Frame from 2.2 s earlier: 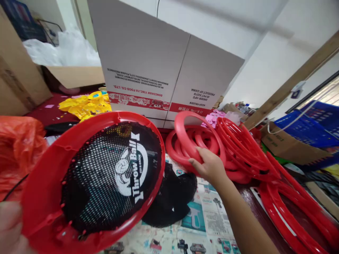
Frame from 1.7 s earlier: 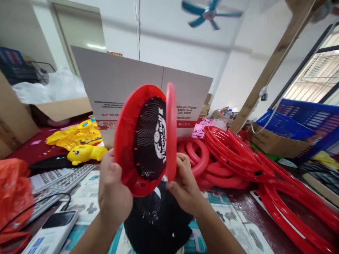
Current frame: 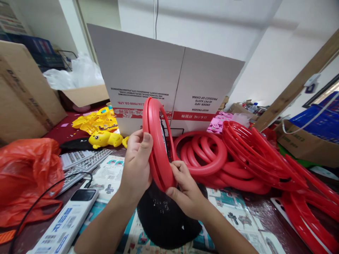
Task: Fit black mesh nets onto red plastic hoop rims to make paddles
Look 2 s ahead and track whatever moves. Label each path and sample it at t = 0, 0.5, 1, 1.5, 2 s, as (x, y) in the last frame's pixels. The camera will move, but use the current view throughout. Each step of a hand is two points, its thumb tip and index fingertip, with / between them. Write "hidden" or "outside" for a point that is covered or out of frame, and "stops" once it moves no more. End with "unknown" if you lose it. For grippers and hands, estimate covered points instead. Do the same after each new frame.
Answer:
red hoop rim with black mesh net: (156, 146) (158, 148) (161, 148) (159, 149) (163, 150)
left hand: (147, 128)/(150, 131) (151, 128)/(153, 132) (152, 128)/(156, 133) (150, 128)/(155, 131) (154, 129)/(158, 133)
right hand: (166, 190)/(161, 158) (164, 191)/(159, 162) (163, 186)/(160, 163) (163, 190)/(160, 162) (160, 193)/(159, 165)

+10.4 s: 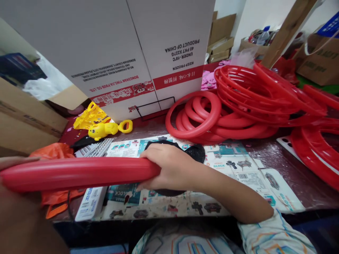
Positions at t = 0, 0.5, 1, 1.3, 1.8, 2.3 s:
red hoop rim with black mesh net: (82, 178) (82, 179) (85, 121) (88, 116) (104, 115) (102, 122)
smooth red ring cover: (82, 174) (82, 176) (82, 104) (81, 99) (101, 93) (98, 103)
right hand: (135, 191)/(138, 166) (133, 197)/(137, 170) (156, 141)/(168, 138) (153, 146)/(170, 145) (153, 155)/(170, 155) (148, 158)/(164, 160)

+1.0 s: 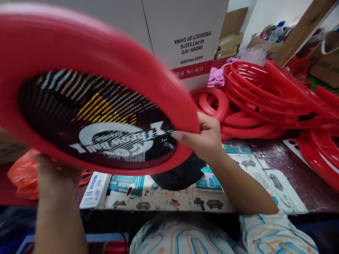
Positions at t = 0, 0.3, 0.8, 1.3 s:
red hoop rim with black mesh net: (95, 109) (98, 105) (114, 105) (111, 112)
smooth red ring cover: (93, 92) (92, 87) (112, 82) (108, 93)
left hand: (42, 136)/(64, 125) (50, 137)/(70, 115) (86, 130)/(107, 117) (111, 124)/(127, 117)
right hand: (168, 134)/(178, 132) (165, 139)/(181, 139) (165, 148)/(182, 150) (159, 151)/(176, 154)

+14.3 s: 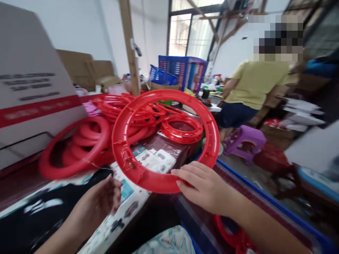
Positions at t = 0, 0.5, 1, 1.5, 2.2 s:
bare red hoop rim with pegs: (165, 141) (20, 158) hidden hidden outside
left hand: (117, 180)/(120, 187) (25, 183)/(74, 208) (20, 202)/(37, 195) outside (61, 202)/(73, 189)
right hand: (180, 181)/(173, 179) (114, 180)/(114, 182) (27, 154)/(29, 161) (30, 201)/(30, 207) (46, 200)/(42, 207)

